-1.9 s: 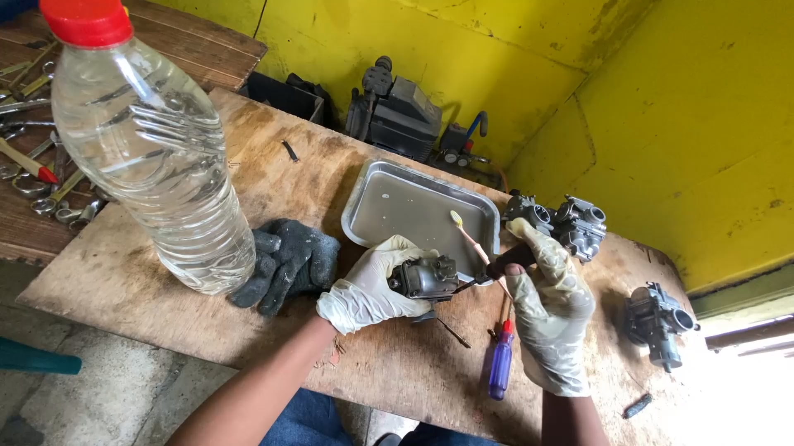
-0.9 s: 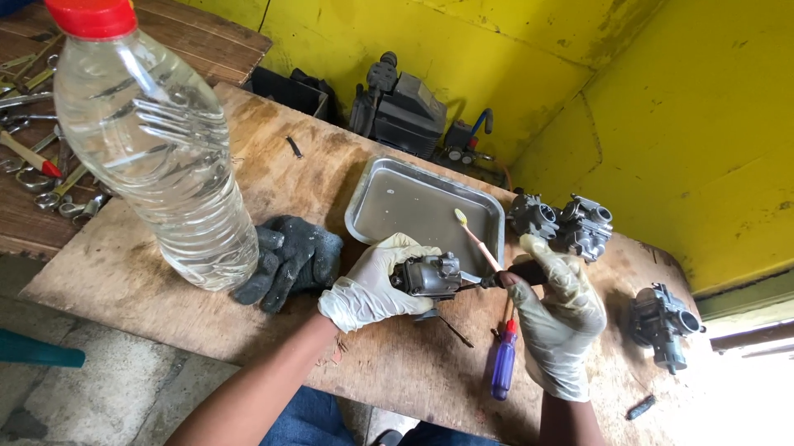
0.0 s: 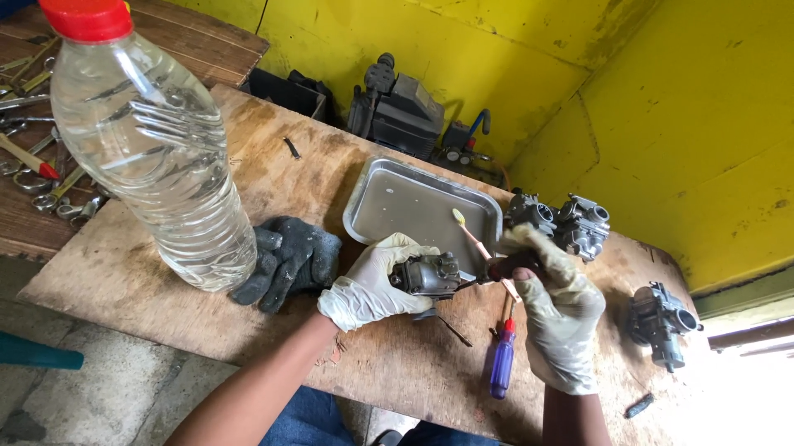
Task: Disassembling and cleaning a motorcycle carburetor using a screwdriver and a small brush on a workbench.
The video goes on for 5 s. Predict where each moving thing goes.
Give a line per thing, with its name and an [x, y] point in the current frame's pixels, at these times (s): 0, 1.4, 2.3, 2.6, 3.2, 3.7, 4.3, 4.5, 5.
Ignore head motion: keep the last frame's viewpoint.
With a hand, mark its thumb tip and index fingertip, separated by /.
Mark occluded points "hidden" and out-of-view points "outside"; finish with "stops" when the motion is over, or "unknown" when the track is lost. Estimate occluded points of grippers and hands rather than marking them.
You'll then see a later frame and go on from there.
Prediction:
grey metal carburetor: [428, 278] [428, 276] [424, 274] [425, 273] [428, 290] [424, 288] [432, 300] [427, 289] [431, 295]
dark-handled screwdriver: [500, 269] [503, 271] [511, 276] [511, 277] [511, 294] [497, 290] [492, 298] [499, 288] [506, 296]
left hand: [432, 306]/[440, 255] [431, 304]/[438, 254] [428, 303]/[432, 252] [429, 302]/[431, 250] [430, 316]/[435, 270] [421, 314]/[432, 275] [428, 323]/[442, 278] [423, 317]/[434, 270] [424, 320]/[433, 278]
right hand: [518, 275]/[525, 233] [516, 275]/[518, 233] [514, 284]/[512, 241] [512, 284]/[513, 246] [514, 304]/[511, 262] [511, 293]/[486, 281] [498, 301]/[498, 287] [497, 293]/[488, 275] [517, 300]/[500, 288]

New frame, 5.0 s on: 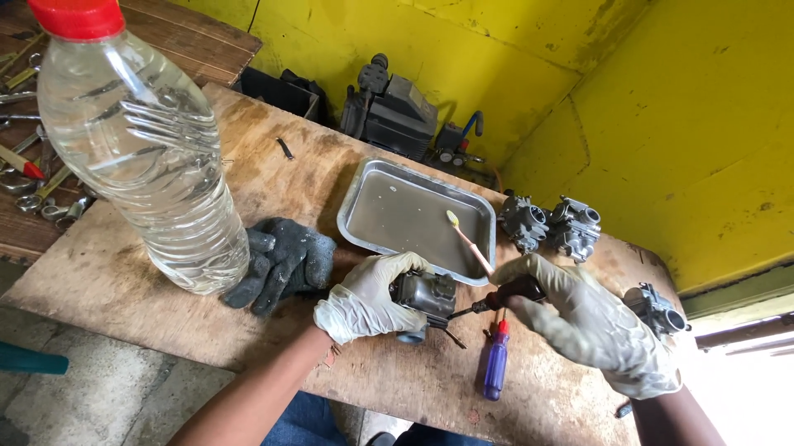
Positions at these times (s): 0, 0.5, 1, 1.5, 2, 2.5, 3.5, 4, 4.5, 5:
grey metal carburetor: [426, 296] [422, 293] [427, 296] [422, 292] [423, 294] [422, 292] [412, 292] [412, 293] [411, 294] [405, 294]
dark-handled screwdriver: [501, 297] [491, 294] [485, 294] [490, 293] [492, 292] [493, 288] [457, 274] [454, 273] [437, 266] [420, 272]
left hand: [419, 321]/[428, 279] [415, 321]/[423, 281] [419, 323]/[430, 284] [416, 315]/[428, 278] [418, 319]/[429, 279] [417, 316]/[427, 276] [415, 310]/[421, 286] [416, 312]/[425, 282] [416, 311]/[415, 289] [417, 312]/[388, 293]
right hand: [512, 301]/[494, 290] [509, 304]/[513, 244] [486, 294]/[497, 249] [509, 300]/[508, 259] [496, 292]/[516, 254] [491, 296]/[520, 243] [458, 280]/[477, 237] [452, 280]/[471, 237] [437, 279]/[452, 218] [416, 284]/[426, 234]

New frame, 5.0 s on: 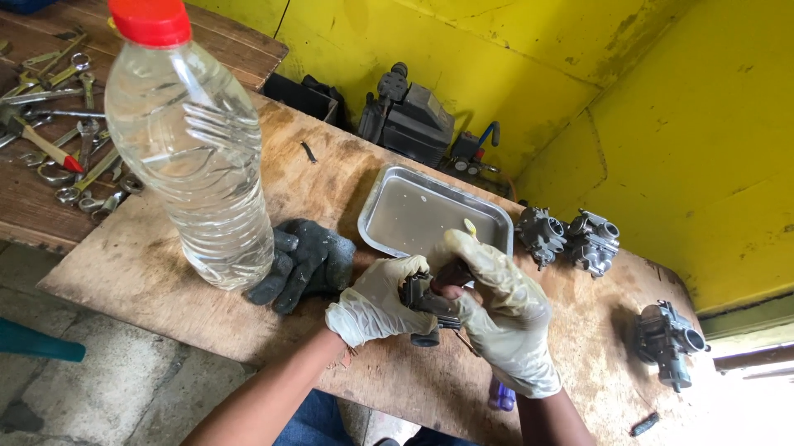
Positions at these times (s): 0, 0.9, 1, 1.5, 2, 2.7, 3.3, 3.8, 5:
left hand: [436, 317]/[408, 297] [434, 319]/[430, 293] [436, 316]/[449, 276] [438, 319]/[429, 297] [439, 318]/[440, 290] [438, 319]/[433, 293] [439, 317]/[423, 300] [436, 317]/[440, 292] [440, 321]/[441, 291]
right hand: [444, 289]/[456, 240] [433, 294]/[451, 244] [462, 295]/[447, 248] [452, 293]/[449, 243] [458, 293]/[454, 243] [441, 303]/[455, 243] [468, 295]/[447, 247] [443, 284]/[459, 241] [481, 280]/[451, 238]

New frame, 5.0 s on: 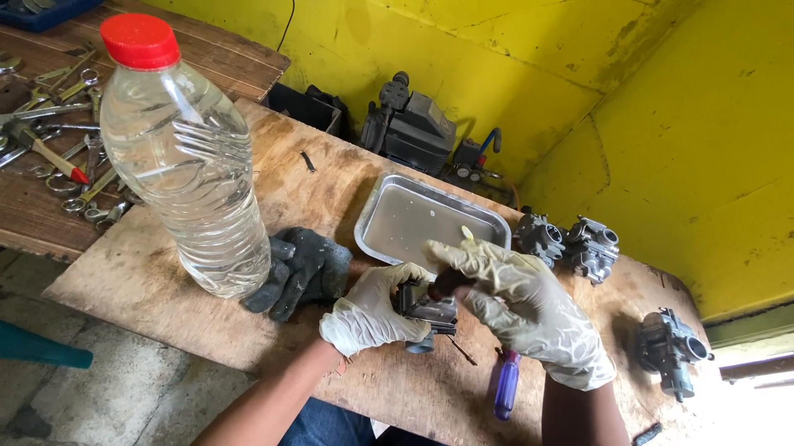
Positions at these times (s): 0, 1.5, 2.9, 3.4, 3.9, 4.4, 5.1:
dark-handled screwdriver: [443, 286] [439, 292] [435, 291] [518, 271] [506, 278] [498, 279] [488, 282]
left hand: [431, 329]/[432, 300] [431, 332]/[419, 306] [434, 318]/[422, 305] [423, 341]/[432, 295] stops
right hand: [463, 289]/[434, 247] [426, 306]/[422, 261] [425, 310]/[408, 253] [518, 277]/[524, 218] [486, 278]/[506, 229] [479, 279]/[493, 230] [488, 291]/[498, 245]

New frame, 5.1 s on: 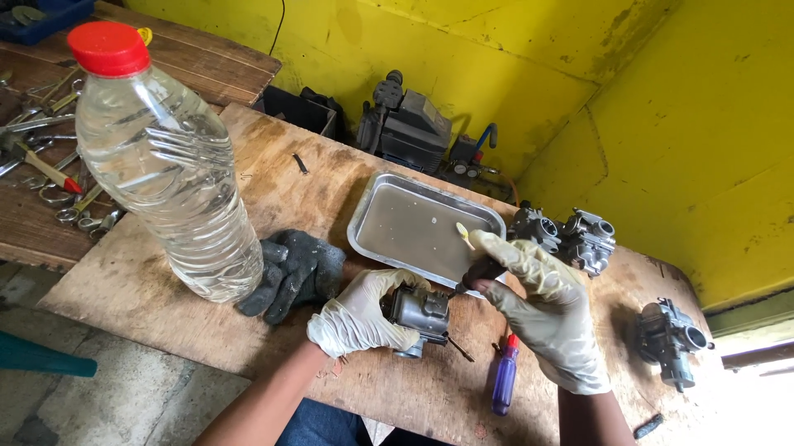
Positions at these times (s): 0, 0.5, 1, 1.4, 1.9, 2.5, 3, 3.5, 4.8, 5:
right hand: [476, 284]/[484, 237] [482, 280]/[483, 233] [491, 280]/[481, 235] [478, 279]/[485, 230] [489, 283]/[493, 230] [477, 279]/[471, 233] [478, 282]/[475, 228] [453, 278]/[472, 234] [472, 280]/[482, 232] [486, 282]/[483, 236]

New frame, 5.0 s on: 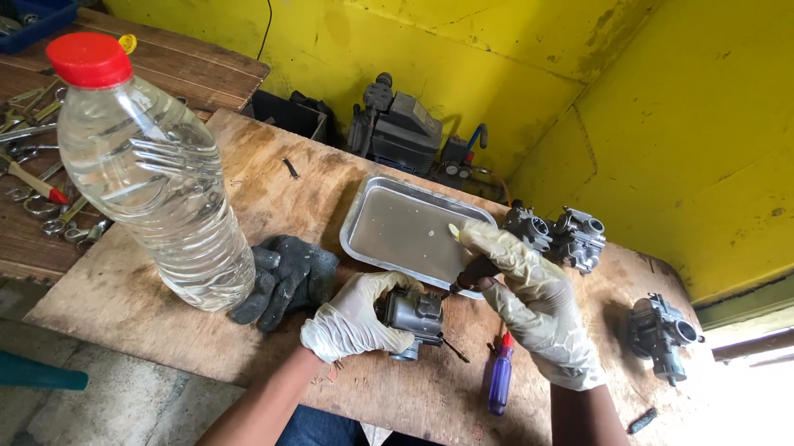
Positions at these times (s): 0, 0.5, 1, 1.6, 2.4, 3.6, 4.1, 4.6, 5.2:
right hand: [476, 284]/[473, 239] [462, 286]/[468, 234] [448, 279]/[467, 234] [483, 273]/[477, 247] [463, 276]/[440, 250] [459, 278]/[473, 242] [453, 283]/[475, 236] [448, 284]/[472, 247] [455, 285]/[472, 238]

